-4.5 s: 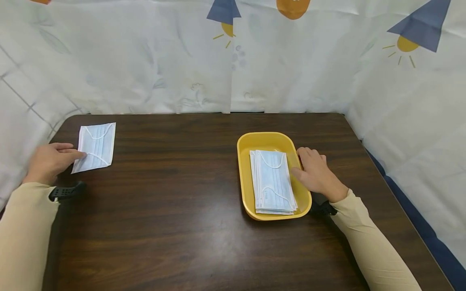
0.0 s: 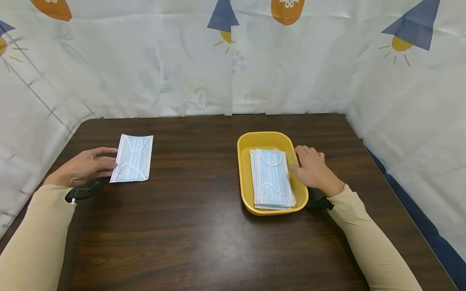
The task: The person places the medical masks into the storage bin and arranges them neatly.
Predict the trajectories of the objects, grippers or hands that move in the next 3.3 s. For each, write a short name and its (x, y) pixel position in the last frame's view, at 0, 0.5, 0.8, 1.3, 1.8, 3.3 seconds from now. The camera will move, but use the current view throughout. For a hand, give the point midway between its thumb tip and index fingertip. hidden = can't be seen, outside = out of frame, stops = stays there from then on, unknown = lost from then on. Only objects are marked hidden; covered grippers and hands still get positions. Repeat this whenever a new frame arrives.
light blue medical mask: hidden (142, 158) (145, 159) (155, 158) (161, 155) (184, 149)

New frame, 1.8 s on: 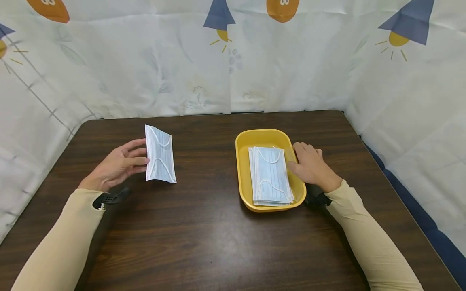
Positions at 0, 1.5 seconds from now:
light blue medical mask: (159, 154) (182, 148)
left hand: (139, 150) (162, 142)

